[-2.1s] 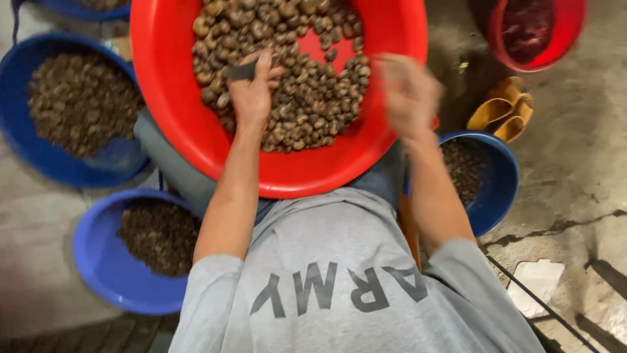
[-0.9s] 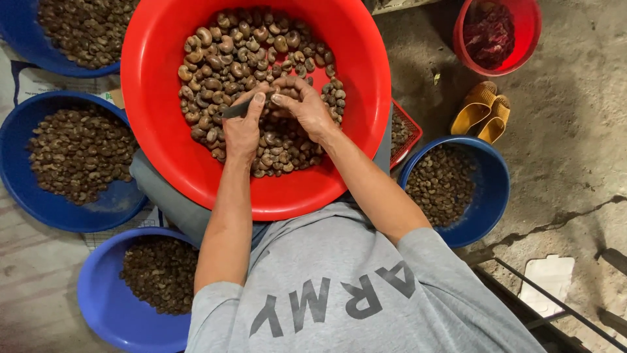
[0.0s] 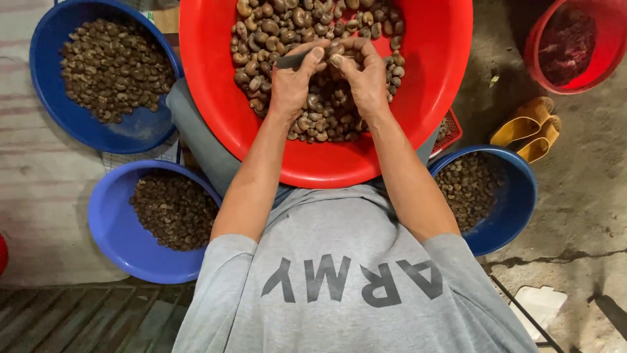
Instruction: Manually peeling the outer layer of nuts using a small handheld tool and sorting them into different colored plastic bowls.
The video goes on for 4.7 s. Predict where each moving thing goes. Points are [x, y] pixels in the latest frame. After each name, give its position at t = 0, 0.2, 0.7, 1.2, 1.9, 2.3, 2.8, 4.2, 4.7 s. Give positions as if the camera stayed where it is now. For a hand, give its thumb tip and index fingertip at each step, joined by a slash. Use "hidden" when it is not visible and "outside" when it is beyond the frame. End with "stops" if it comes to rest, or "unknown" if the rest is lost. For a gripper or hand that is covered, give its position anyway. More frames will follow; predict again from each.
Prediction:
small dark peeling knife: [291, 61] [291, 61] [297, 63] [294, 62] [306, 61] [298, 58] [303, 62] [281, 61] [291, 60]
left hand: [320, 53]/[327, 43] [320, 52]/[327, 44] [327, 57]/[333, 48] [324, 53]/[328, 44] [330, 50]/[335, 41] [323, 49]/[329, 42] [324, 54]/[325, 48] [303, 48]/[308, 40] [318, 53]/[323, 45]
right hand: [335, 60]/[341, 44] [336, 59]/[341, 39] [337, 59]/[339, 36] [333, 62]/[339, 41] [346, 48]/[340, 41] [347, 53]/[342, 42] [497, 145]/[493, 147] [336, 52]/[338, 43] [335, 57]/[334, 40]

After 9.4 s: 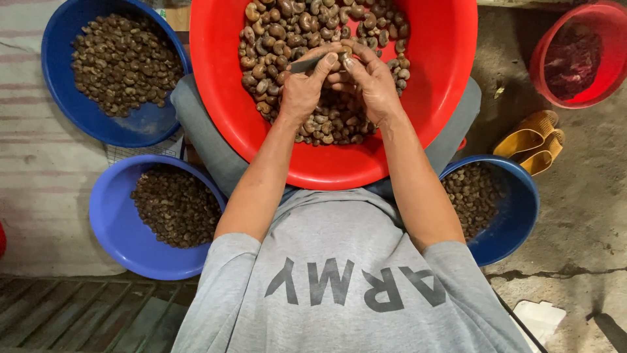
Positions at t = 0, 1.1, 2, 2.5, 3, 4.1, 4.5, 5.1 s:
small dark peeling knife: [306, 65] [301, 65] [319, 82] [316, 81] [309, 66] [305, 64] [306, 67] [309, 68]
brown cashew nut: hidden hidden hidden [357, 52] [351, 50] [345, 59] stops
left hand: [333, 58]/[339, 47] [326, 55]/[327, 48] [329, 73]/[330, 61] [333, 74]/[333, 60] [334, 55]/[343, 45] [334, 57]/[341, 50] [334, 59]/[343, 51] [337, 62]/[343, 52]
right hand: [349, 59]/[343, 42] [474, 183]/[475, 185] [368, 37]/[370, 25] [361, 50]/[359, 46] [362, 50]/[357, 48] [346, 69]/[348, 49] stops

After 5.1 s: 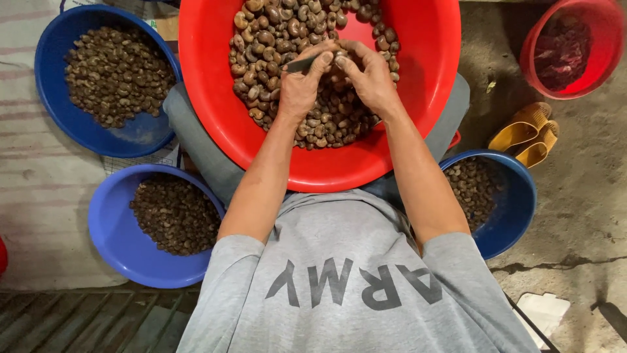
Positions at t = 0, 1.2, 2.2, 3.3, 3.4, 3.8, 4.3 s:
small dark peeling knife: [302, 65] [302, 66] [295, 61] [286, 64] [287, 64] [299, 66] [298, 64]
left hand: [330, 58]/[335, 48] [330, 58]/[335, 45] [319, 51]/[322, 41] [307, 49]/[309, 38] [310, 49]/[313, 39] [329, 57]/[332, 45] [327, 58]/[332, 48]
right hand: [339, 62]/[338, 44] [344, 56]/[336, 52] [487, 171]/[478, 171] [335, 46]/[339, 25] [335, 55]/[336, 43] [342, 58]/[334, 51] [339, 60]/[338, 43]

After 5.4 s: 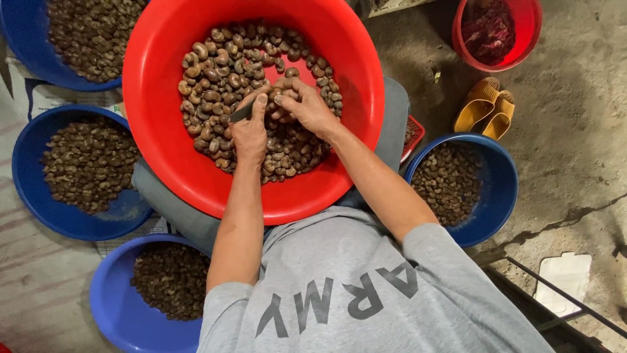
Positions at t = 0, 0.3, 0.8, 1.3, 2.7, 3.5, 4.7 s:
left hand: [260, 98]/[266, 88] [259, 97]/[265, 87] [257, 96]/[264, 87] [259, 95]/[260, 86] stops
right hand: [280, 98]/[276, 87] [278, 102]/[275, 89] [275, 103]/[276, 85] [280, 90]/[275, 88] [273, 72]/[257, 56] [276, 90]/[267, 78] [270, 100]/[277, 89]

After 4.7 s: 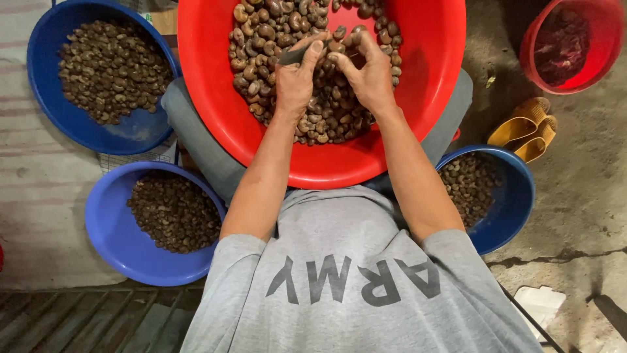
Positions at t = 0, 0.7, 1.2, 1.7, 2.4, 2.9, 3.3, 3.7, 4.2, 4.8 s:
small dark peeling knife: [293, 57] [302, 59] [297, 59] [293, 59] [289, 57] [280, 59] [272, 60] [275, 57] [301, 59] [299, 60]
brown cashew nut: [335, 47] [341, 42] [336, 43] [352, 42] hidden hidden hidden hidden hidden hidden
left hand: [320, 46]/[324, 35] [328, 53]/[331, 33] [323, 51]/[330, 40] [318, 47]/[319, 35] [310, 46]/[312, 36] [299, 46]/[302, 33] [289, 42]/[292, 29] [295, 41]/[299, 30] [326, 49]/[333, 36] [324, 50]/[332, 39]
right hand: [333, 57]/[344, 46] [345, 50]/[336, 33] [342, 48]/[334, 34] [349, 50]/[350, 35] [489, 169]/[497, 173] [406, 30]/[403, 7] unknown

